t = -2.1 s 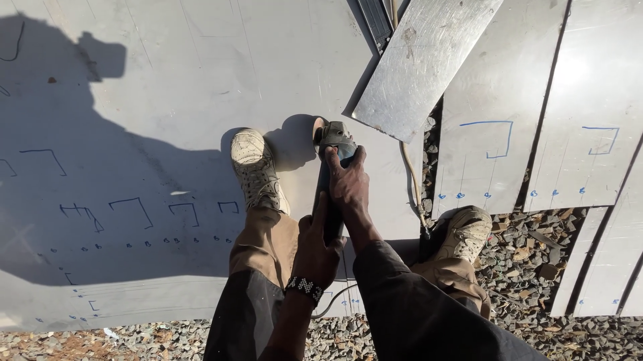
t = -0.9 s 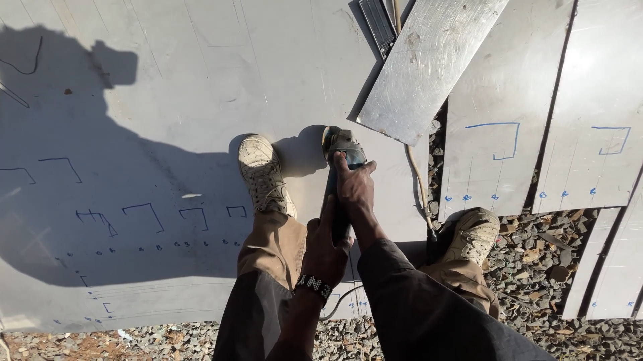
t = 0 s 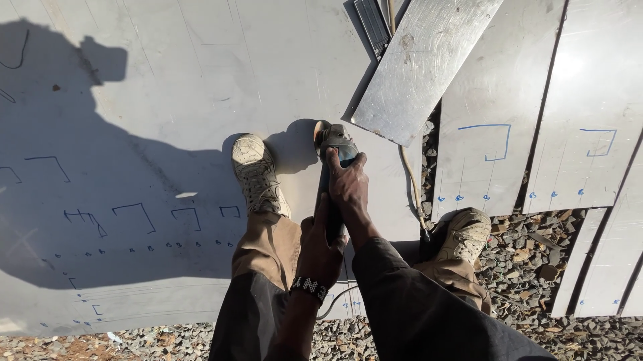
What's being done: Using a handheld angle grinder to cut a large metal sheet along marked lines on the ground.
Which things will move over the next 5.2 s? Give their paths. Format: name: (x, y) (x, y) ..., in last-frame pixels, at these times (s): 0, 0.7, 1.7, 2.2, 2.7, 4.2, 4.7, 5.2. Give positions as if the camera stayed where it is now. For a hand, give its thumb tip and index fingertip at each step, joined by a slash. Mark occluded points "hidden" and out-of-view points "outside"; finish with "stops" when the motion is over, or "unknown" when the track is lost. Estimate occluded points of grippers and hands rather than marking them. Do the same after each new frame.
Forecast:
teal and grey angle grinder: (336, 162) (333, 153) (333, 156) (335, 157) (332, 147) (330, 141) stops
left hand: (343, 238)/(325, 196) (339, 232)/(320, 188) (340, 230)/(322, 188) (340, 231)/(323, 191) (338, 225)/(319, 183) (338, 218)/(317, 177) stops
right hand: (330, 151)/(356, 157) (327, 141)/(350, 151) (328, 139)/(351, 150) (332, 154)/(352, 154) (325, 133)/(353, 141) (324, 129)/(351, 139) (322, 122)/(348, 133) (324, 122)/(348, 133)

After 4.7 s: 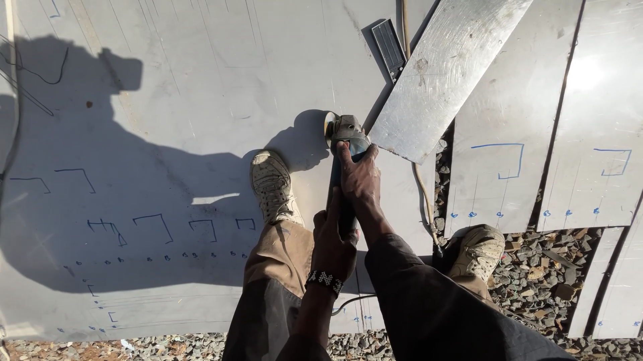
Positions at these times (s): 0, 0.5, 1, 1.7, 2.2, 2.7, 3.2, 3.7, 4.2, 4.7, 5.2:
teal and grey angle grinder: (348, 154) (348, 153) (350, 157) (349, 149) (342, 171) (342, 157) (351, 138) (353, 133) (355, 130) stops
left hand: (356, 231)/(336, 190) (355, 229)/(336, 188) (356, 230)/(338, 190) (357, 221)/(337, 180) (373, 255)/(331, 201) (355, 223)/(326, 168) (371, 203)/(347, 158) (372, 197)/(347, 155) (376, 190)/(350, 144) (373, 190)/(347, 142) (375, 192)/(351, 147)
right hand: (341, 141)/(365, 150) (343, 140)/(364, 150) (345, 143)/(366, 153) (342, 130)/(362, 144) (325, 161)/(368, 166) (332, 160)/(364, 156) (342, 127)/(370, 137) (346, 121)/(369, 132) (346, 117)/(370, 126) (346, 109)/(371, 117) (348, 115)/(372, 123)

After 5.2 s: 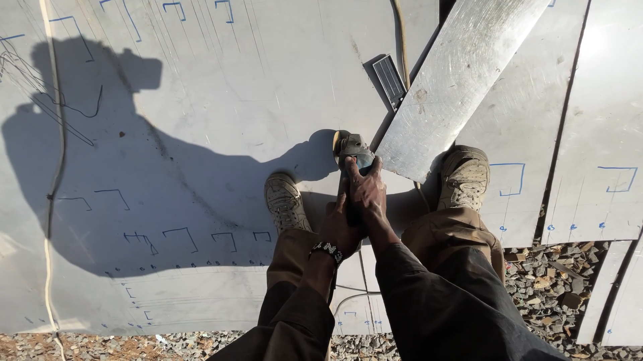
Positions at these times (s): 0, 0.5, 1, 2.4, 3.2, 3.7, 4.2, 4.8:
teal and grey angle grinder: (356, 166) (354, 163) (356, 165) (353, 154) (355, 155) (354, 155) (354, 152) (353, 147)
left hand: (373, 227)/(353, 184) (372, 224)/(351, 180) (368, 229)/(350, 187) (368, 219)/(346, 179) (368, 217)/(348, 177) (369, 215)/(349, 177) stops
right hand: (349, 158)/(372, 159) (346, 153)/(370, 153) (348, 154)/(373, 155) (346, 144)/(368, 143) (349, 145)/(369, 145) (350, 143)/(371, 142) (348, 139)/(372, 138) (346, 135)/(370, 133)

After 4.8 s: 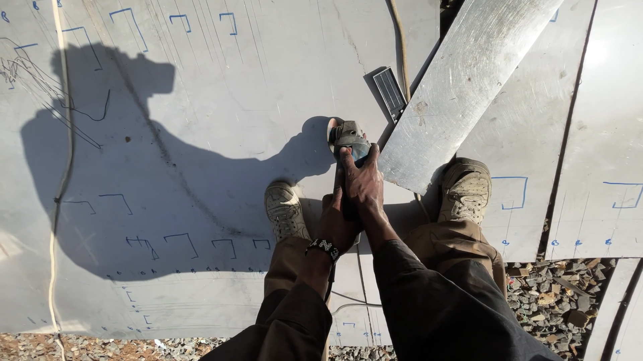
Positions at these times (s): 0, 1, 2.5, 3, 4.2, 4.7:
teal and grey angle grinder: (350, 157) (348, 151) (345, 134) stops
left hand: (365, 221)/(346, 184) (365, 216)/(347, 181) (362, 200)/(344, 163) (360, 202)/(342, 161) (360, 198)/(344, 166) (363, 193)/(345, 161)
right hand: (342, 146)/(366, 144) (341, 142)/(365, 141) (339, 123)/(363, 122) (339, 123)/(362, 124) (340, 123)/(364, 123) (339, 118)/(363, 118)

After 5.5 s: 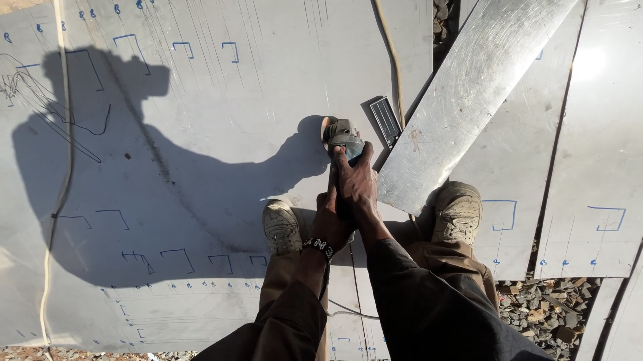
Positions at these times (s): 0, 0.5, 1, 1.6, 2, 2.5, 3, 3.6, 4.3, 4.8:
teal and grey angle grinder: (344, 156) (342, 155) (342, 154) (342, 151) (341, 148) (340, 145) (339, 144) (339, 141) (336, 129) (337, 128)
left hand: (358, 219)/(341, 185) (360, 216)/(341, 183) (358, 215)/(342, 182) (357, 214)/(341, 179) (356, 214)/(341, 179) (356, 212)/(340, 176) (355, 209)/(338, 173) (356, 207)/(341, 172) (351, 201)/(336, 162) (352, 202)/(337, 165)
right hand: (337, 147)/(360, 145) (337, 146)/(359, 145) (336, 144)/(360, 141) (336, 140)/(359, 139) (334, 138)/(357, 137) (333, 135)/(356, 134) (333, 133)/(356, 131) (333, 129)/(356, 128) (330, 117)/(354, 115) (329, 118)/(353, 118)

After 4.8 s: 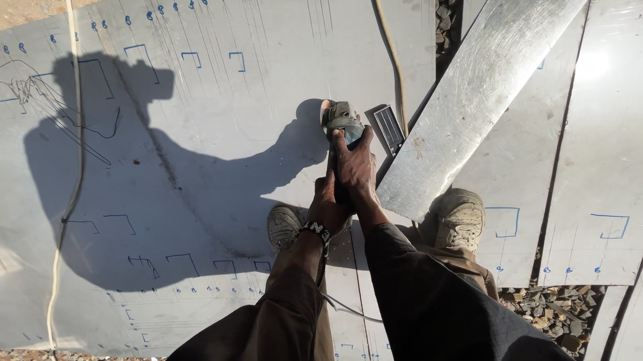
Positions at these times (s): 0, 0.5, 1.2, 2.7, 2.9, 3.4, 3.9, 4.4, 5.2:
teal and grey angle grinder: (343, 139) (351, 177) (336, 143) (336, 124) (336, 123) (335, 119) (337, 116) (336, 115) (330, 102)
left hand: (357, 212)/(343, 175) (381, 246)/(348, 192) (352, 205)/(333, 164) (347, 192)/(336, 161) (347, 188)/(335, 156) (346, 179)/(335, 146) (345, 182)/(335, 147) (346, 177)/(336, 145) (344, 170)/(329, 131)
right hand: (335, 129)/(358, 129) (344, 164)/(364, 166) (330, 130)/(354, 141) (328, 108)/(351, 125) (329, 107)/(351, 122) (328, 103)/(350, 119) (330, 99)/(352, 115) (328, 97)/(352, 112) (325, 86)/(349, 101)

